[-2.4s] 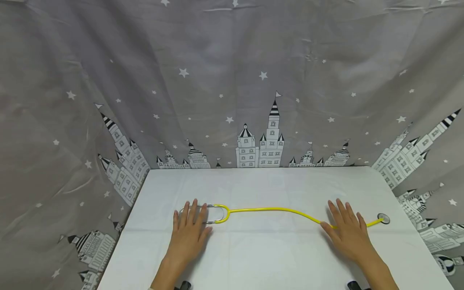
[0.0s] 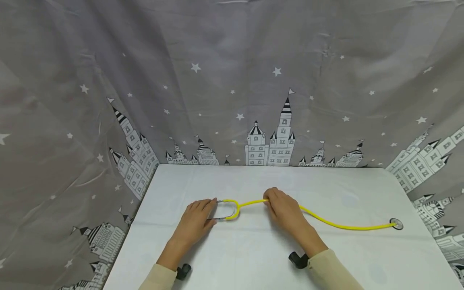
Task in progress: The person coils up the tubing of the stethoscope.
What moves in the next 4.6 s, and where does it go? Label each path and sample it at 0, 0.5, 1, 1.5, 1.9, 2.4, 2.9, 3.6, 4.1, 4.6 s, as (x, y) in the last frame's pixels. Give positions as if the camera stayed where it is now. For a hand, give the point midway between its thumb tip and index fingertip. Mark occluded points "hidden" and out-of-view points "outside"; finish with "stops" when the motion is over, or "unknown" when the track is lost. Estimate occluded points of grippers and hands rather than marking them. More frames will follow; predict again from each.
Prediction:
yellow stethoscope: (264, 201) (268, 198) (273, 197) (275, 195) (269, 197) (258, 203) (252, 215) (254, 224) (257, 228) (256, 231)
left hand: (208, 210) (208, 211) (208, 213) (212, 212) (214, 212) (219, 214) (229, 217) (239, 225) (243, 230) (243, 234)
right hand: (256, 201) (261, 199) (269, 200) (269, 197) (262, 197) (251, 200) (240, 207) (242, 211) (243, 213) (256, 200)

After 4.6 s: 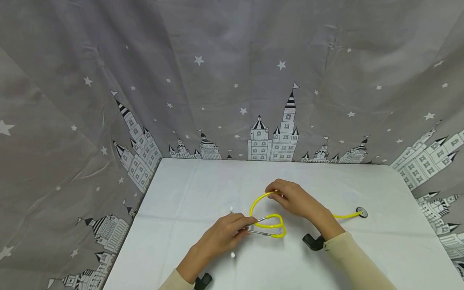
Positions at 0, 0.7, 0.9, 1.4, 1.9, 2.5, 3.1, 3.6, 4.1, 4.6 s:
yellow stethoscope: (260, 225) (259, 226) (260, 225) (255, 218) (254, 206) (247, 209) (247, 211) (248, 212) (258, 220) (265, 228)
left hand: (245, 228) (243, 229) (243, 227) (238, 221) (231, 211) (228, 208) (230, 209) (235, 215) (245, 223) (252, 232)
right hand: (258, 195) (280, 188) (279, 189) (280, 198) (279, 219) (269, 239) (256, 234) (249, 213) (249, 197) (256, 190)

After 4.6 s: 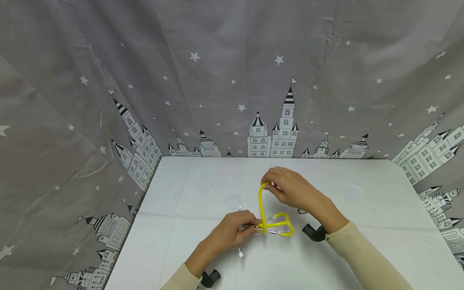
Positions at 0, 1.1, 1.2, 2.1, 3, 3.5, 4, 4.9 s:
yellow stethoscope: (264, 225) (266, 218) (266, 218) (269, 227) (273, 231) (259, 212) (250, 196) (256, 208)
left hand: (251, 229) (252, 222) (252, 222) (254, 230) (259, 234) (246, 215) (237, 201) (243, 211)
right hand: (255, 188) (258, 202) (258, 203) (266, 194) (271, 203) (276, 221) (265, 247) (265, 229)

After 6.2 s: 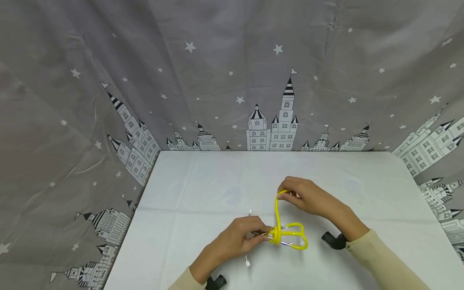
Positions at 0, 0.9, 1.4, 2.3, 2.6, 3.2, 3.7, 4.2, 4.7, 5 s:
yellow stethoscope: (278, 234) (282, 245) (274, 232) (252, 200) (250, 196) (256, 200) (257, 204) (266, 216) (272, 228) (275, 233)
left hand: (262, 237) (264, 247) (258, 234) (238, 204) (236, 201) (242, 204) (244, 209) (251, 219) (256, 230) (258, 234)
right hand: (270, 198) (288, 181) (290, 188) (274, 236) (269, 251) (258, 268) (267, 244) (271, 203) (272, 195) (272, 197)

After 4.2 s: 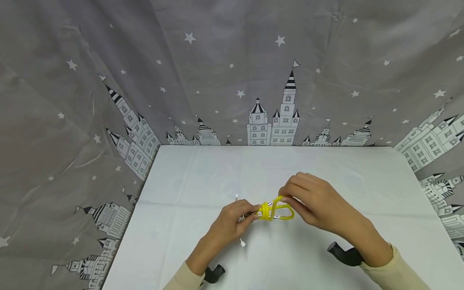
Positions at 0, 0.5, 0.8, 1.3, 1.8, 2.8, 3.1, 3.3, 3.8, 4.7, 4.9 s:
yellow stethoscope: (267, 211) (272, 223) (275, 228) (276, 232) (276, 232) (271, 221) (267, 213) (263, 208) (258, 203) stops
left hand: (251, 214) (256, 225) (259, 229) (260, 232) (259, 232) (255, 225) (251, 216) (248, 212) (244, 207) stops
right hand: (272, 198) (273, 191) (273, 192) (272, 195) (272, 201) (270, 215) (268, 220) (265, 226) (262, 228) (261, 223) (262, 223)

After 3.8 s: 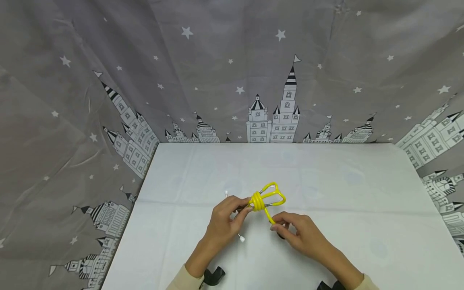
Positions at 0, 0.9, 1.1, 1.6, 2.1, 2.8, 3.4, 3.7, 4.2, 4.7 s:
yellow stethoscope: (258, 201) (259, 202) (260, 202) (262, 203) (262, 201) (263, 201) (264, 204) (264, 205) (265, 206) (268, 210)
left hand: (243, 206) (243, 206) (244, 206) (247, 207) (247, 205) (248, 206) (249, 209) (248, 210) stops
right hand: (262, 227) (261, 223) (262, 222) (266, 221) (265, 216) (267, 210) (268, 210) (269, 209) (274, 209) (282, 215)

